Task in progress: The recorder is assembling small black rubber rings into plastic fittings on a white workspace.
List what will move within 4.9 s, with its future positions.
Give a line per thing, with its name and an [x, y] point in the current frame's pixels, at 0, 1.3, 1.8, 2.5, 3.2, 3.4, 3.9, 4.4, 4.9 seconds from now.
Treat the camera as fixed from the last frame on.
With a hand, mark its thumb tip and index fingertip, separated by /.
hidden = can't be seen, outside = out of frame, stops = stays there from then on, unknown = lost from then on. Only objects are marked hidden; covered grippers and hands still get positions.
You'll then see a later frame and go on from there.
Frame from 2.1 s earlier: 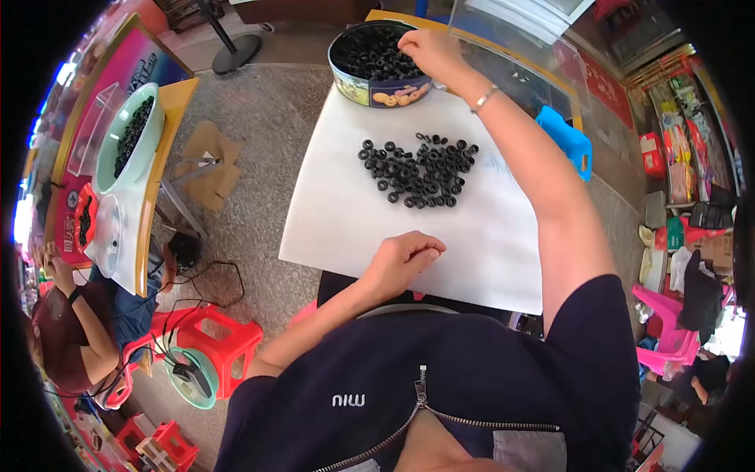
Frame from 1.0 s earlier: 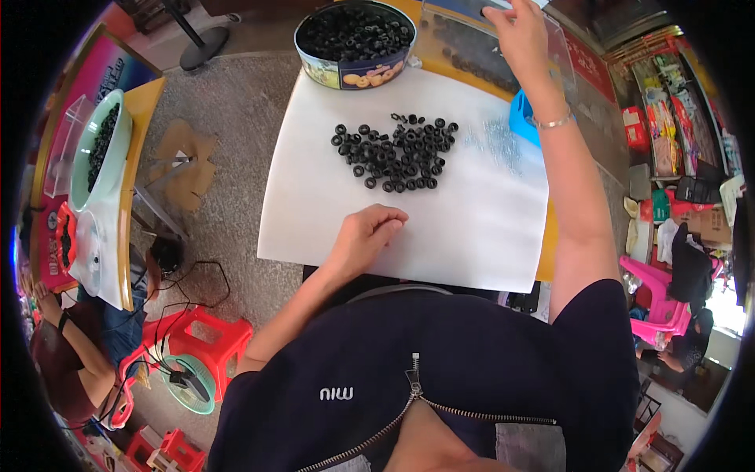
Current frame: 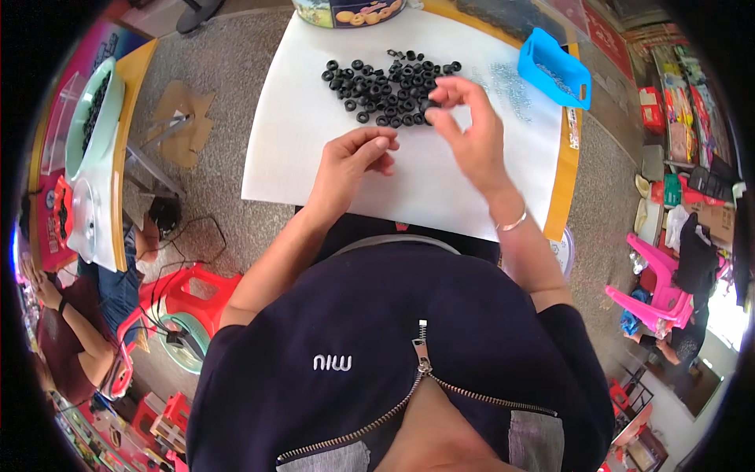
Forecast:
black rubber ring: [432, 106] [389, 145] [400, 148] [395, 143] [376, 121] [381, 131] [385, 131] stops
small black plastic fitting: hidden hidden hidden hidden [387, 110] [388, 115] [392, 127] [392, 130] [393, 134]
left hand: [384, 141]/[393, 135] [382, 141]/[394, 136] [392, 147]/[404, 137] [386, 143]/[400, 139] [362, 119]/[378, 114] [373, 128]/[384, 123] [374, 130]/[386, 122] stops
right hand: [432, 112]/[437, 87] [492, 139]/[495, 132] [419, 148]/[420, 146] [423, 64]/[425, 67] [397, 107]/[387, 105] [392, 127]/[383, 123] [400, 131]/[394, 123] [400, 133]/[395, 126] [401, 138]/[397, 130]

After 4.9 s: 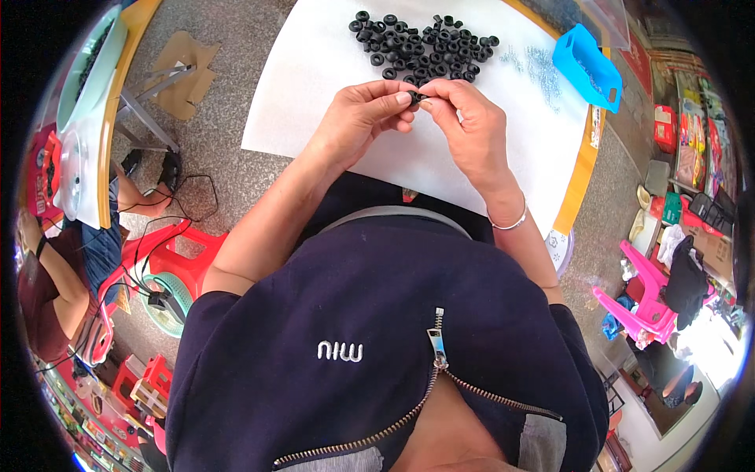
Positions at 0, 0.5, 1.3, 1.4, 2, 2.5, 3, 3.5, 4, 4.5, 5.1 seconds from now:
black rubber ring: [413, 98] [417, 106] [415, 98] [415, 98] [416, 100] [414, 104] [419, 114] [422, 117] [425, 117] [421, 106] [428, 108]
left hand: [403, 95]/[413, 91] [408, 101]/[417, 97] [403, 94]/[418, 90] [403, 94]/[418, 90] [404, 95]/[417, 92] [405, 100]/[416, 96] [415, 111]/[425, 106] [412, 109]/[425, 103] [415, 109]/[431, 107] [408, 99]/[427, 95] [409, 103]/[421, 95]
right hand: [430, 102]/[427, 93] [431, 108]/[428, 98] [434, 104]/[432, 91] [436, 103]/[431, 91] [433, 105]/[431, 91] [432, 109]/[429, 96] [428, 119]/[427, 107] [437, 127]/[434, 106] [421, 127]/[419, 99] [430, 121]/[431, 95] [435, 116]/[434, 100]

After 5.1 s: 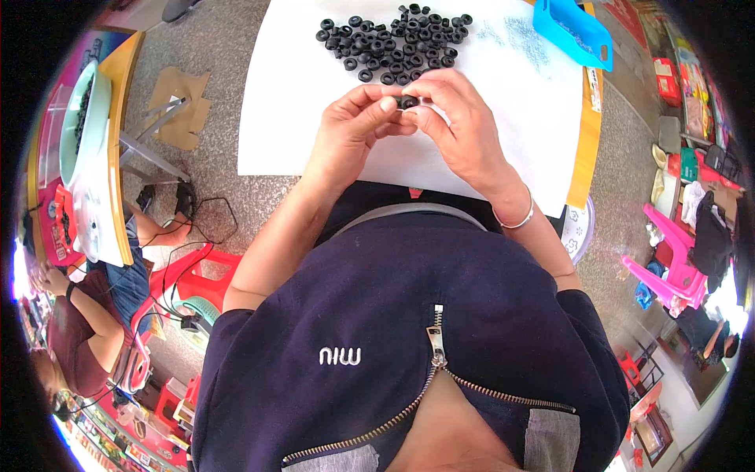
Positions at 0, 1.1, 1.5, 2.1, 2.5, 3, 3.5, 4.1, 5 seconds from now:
black rubber ring: [408, 103] [408, 105] [392, 95] [386, 94] [387, 99] [416, 114] [433, 116] [434, 133] [428, 129]
small black plastic fitting: hidden [406, 116] [402, 112] [396, 108] [465, 101] [469, 99] [463, 109] [445, 137] [441, 128]
left hand: [388, 101]/[401, 91] [393, 104]/[412, 107] [381, 94]/[397, 94] [373, 92]/[388, 94] [380, 100]/[391, 89] [405, 116]/[416, 108] [420, 119]/[435, 109] [421, 134]/[434, 122] [415, 132]/[428, 119]
right hand: [417, 110]/[412, 94] [420, 106]/[405, 94] [424, 103]/[419, 89] [402, 113]/[406, 106] [472, 108]/[473, 104] [479, 104]/[486, 97] [470, 111]/[466, 106] [451, 144]/[443, 128] [455, 133]/[446, 119]

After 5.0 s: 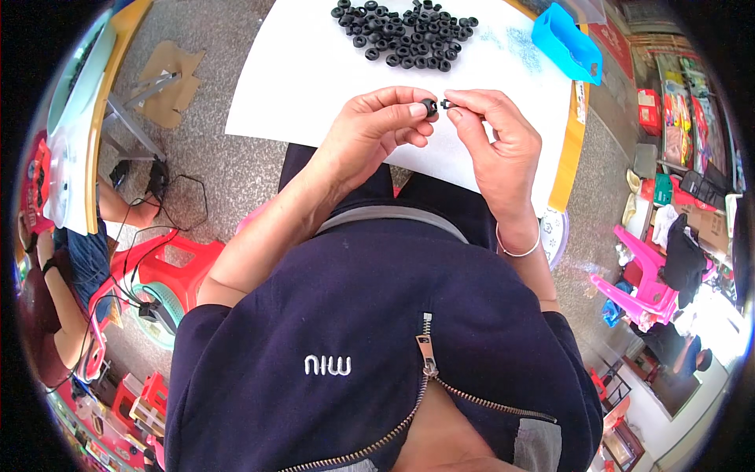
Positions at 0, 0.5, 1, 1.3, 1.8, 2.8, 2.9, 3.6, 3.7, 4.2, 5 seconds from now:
black rubber ring: [429, 107] [429, 112] [427, 119] [424, 117] hidden [435, 97] [445, 82] hidden hidden hidden hidden
small black plastic fitting: [446, 104] [439, 111] [433, 118] [429, 118] hidden hidden hidden hidden hidden hidden hidden
black rubber ring: hidden hidden hidden hidden hidden hidden hidden [455, 51] [455, 51] [459, 60] [401, 93]
left hand: [417, 107]/[430, 99] [419, 110]/[430, 101] [422, 112]/[433, 111] [416, 115]/[429, 110] [425, 126]/[432, 124] [410, 101]/[433, 109] [407, 98]/[430, 106] [390, 89]/[410, 97] [390, 89]/[409, 96] [392, 93]/[409, 95] [392, 95]/[404, 91]
right hand: [458, 110]/[452, 95] [446, 117]/[445, 105] [441, 124]/[439, 111] [435, 122]/[432, 110] [422, 135]/[427, 126] [438, 107]/[442, 90] [448, 89]/[453, 73] [461, 55]/[461, 45] [458, 56]/[459, 46] [460, 66]/[459, 58] [420, 114]/[415, 97]

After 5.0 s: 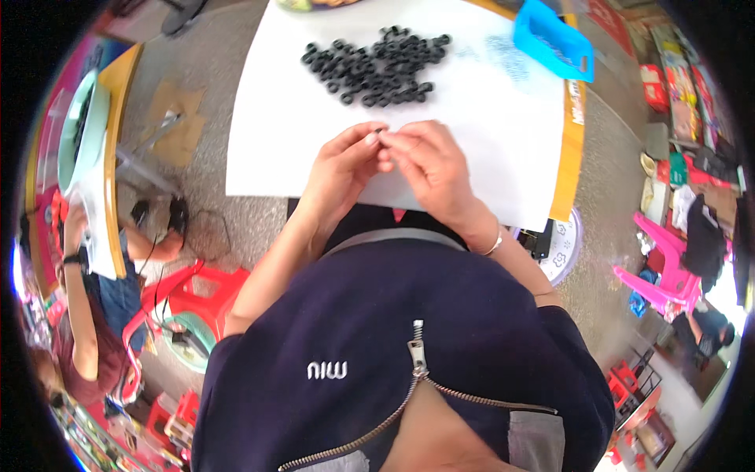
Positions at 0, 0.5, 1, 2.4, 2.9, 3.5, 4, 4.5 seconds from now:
tiny metal spring: hidden hidden hidden [498, 120] [493, 123] [484, 128] [401, 127] hidden
right hand: [400, 153]/[392, 139] [483, 66]/[485, 61] [493, 99]/[495, 99] [499, 125]/[504, 120] [499, 133]/[503, 120] [491, 135]/[490, 128] [415, 132]/[412, 123] [395, 143]/[387, 125]

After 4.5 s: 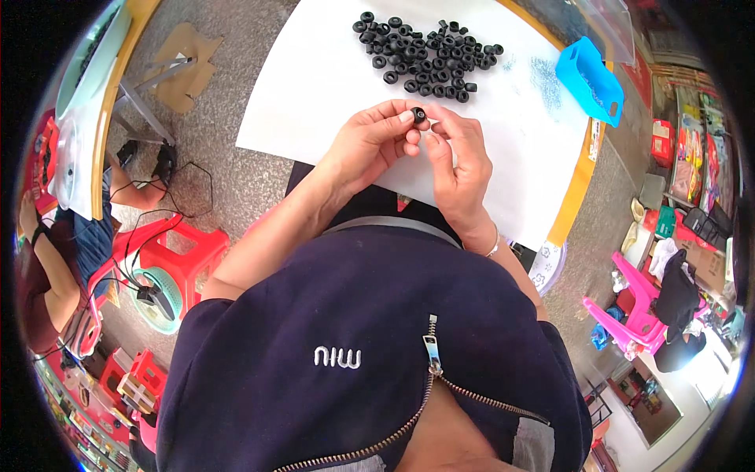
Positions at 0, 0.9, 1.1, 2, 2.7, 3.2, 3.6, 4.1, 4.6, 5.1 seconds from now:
black rubber ring: [418, 116] [426, 123] [424, 122] [423, 124] [423, 129] [426, 140] [428, 135] hidden hidden hidden
small black plastic fitting: hidden hidden [454, 26] [435, 122] [435, 126] [435, 141] [435, 137] hidden hidden hidden
left hand: [409, 113]/[425, 111] [418, 121]/[431, 118] [417, 120]/[430, 117] [415, 123]/[430, 118] [417, 126]/[430, 120] [422, 137]/[429, 132] [423, 132]/[433, 131] [430, 138]/[437, 133] [422, 132]/[434, 127] [420, 130]/[440, 133]
right hand: [430, 136]/[429, 116] [448, 18]/[454, 21] [458, 26]/[459, 29] [441, 128]/[433, 117] [442, 131]/[436, 118] [446, 146]/[442, 133] [445, 146]/[442, 130] [435, 145]/[434, 131] [439, 143]/[439, 121] [424, 155]/[428, 122]

